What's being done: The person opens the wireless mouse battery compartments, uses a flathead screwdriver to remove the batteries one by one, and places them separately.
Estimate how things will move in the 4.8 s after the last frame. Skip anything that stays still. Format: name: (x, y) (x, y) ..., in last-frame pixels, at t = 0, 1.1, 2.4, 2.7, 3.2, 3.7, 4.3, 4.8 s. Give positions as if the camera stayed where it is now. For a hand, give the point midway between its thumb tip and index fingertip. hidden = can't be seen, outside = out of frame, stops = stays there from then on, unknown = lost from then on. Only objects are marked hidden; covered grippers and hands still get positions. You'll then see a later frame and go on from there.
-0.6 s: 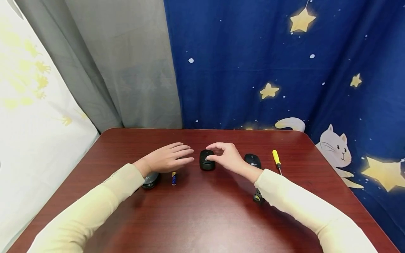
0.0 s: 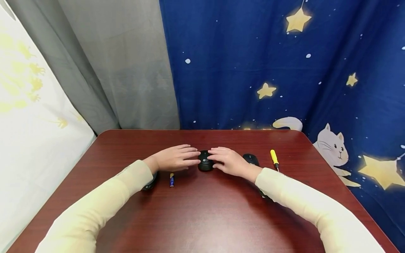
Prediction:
left hand: (190, 165) (194, 166) (196, 165) (198, 164) (199, 164) (198, 164) (200, 161) (199, 157)

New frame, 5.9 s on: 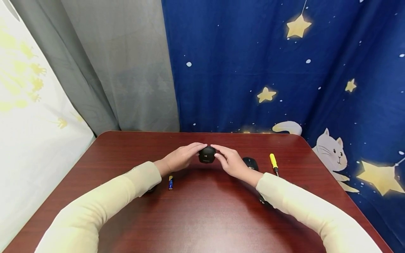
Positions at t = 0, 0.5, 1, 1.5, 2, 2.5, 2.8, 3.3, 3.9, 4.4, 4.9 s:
black wireless mouse: (207, 155) (208, 156) (208, 158) (206, 160) (206, 165) (207, 169) (207, 172) (207, 177) (209, 181) stops
black battery cover: hidden (210, 148) (209, 148) (209, 150) (209, 154) (210, 158) (210, 161) (210, 166) (212, 169) stops
left hand: (198, 150) (200, 148) (198, 149) (198, 151) (198, 155) (200, 162) (202, 168) (202, 173) (203, 176) stops
right hand: (209, 150) (211, 148) (211, 149) (210, 151) (210, 155) (210, 158) (211, 161) (210, 165) (207, 170) (206, 173) (206, 174)

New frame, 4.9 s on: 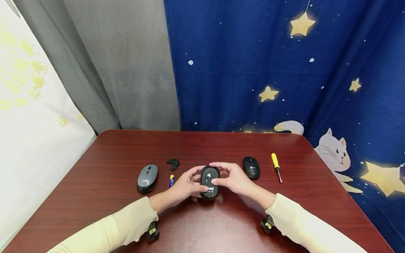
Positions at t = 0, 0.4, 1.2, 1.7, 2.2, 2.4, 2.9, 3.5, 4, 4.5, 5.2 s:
black wireless mouse: (209, 183) (209, 184) (209, 183) (209, 184) (209, 185) (209, 185) (210, 186) (207, 187) (206, 188) stops
black battery cover: (213, 171) (213, 172) (212, 170) (213, 168) (213, 166) (213, 165) (214, 154) (211, 150) (205, 150) (197, 150) (193, 153)
left hand: (205, 178) (204, 179) (203, 179) (204, 179) (204, 180) (204, 179) (204, 181) (202, 182) (201, 183) stops
right hand: (207, 174) (207, 174) (207, 172) (209, 168) (209, 165) (210, 163) (212, 152) (209, 149) (203, 148) (195, 149) (191, 152)

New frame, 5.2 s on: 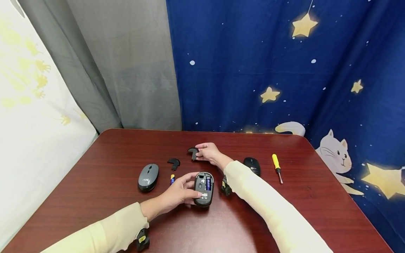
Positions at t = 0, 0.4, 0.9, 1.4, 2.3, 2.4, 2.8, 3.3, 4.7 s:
right hand: (192, 151) (190, 153) (190, 153) (190, 153) (190, 154) (190, 153) (191, 153) (196, 150) (247, 142)

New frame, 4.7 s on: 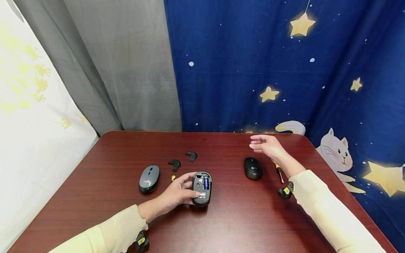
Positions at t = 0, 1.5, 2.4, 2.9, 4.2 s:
yellow-handled flathead screwdriver: (278, 169) (278, 169) (280, 167) (282, 167) (279, 154)
right hand: (247, 142) (274, 157) (272, 159) (274, 159) (276, 144)

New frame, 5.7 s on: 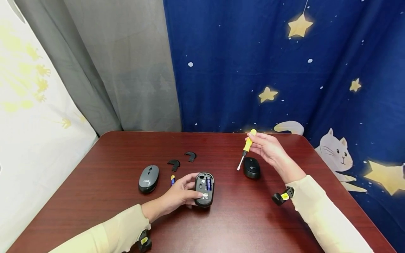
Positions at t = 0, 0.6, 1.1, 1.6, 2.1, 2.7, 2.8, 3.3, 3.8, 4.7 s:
yellow-handled flathead screwdriver: (246, 150) (229, 152) (222, 156) (218, 157) (216, 161) (215, 163) (216, 163) (218, 159) (219, 159) (222, 156)
right hand: (245, 135) (228, 138) (220, 143) (215, 147) (212, 152) (210, 157) (211, 154) (213, 147) (215, 148) (219, 143)

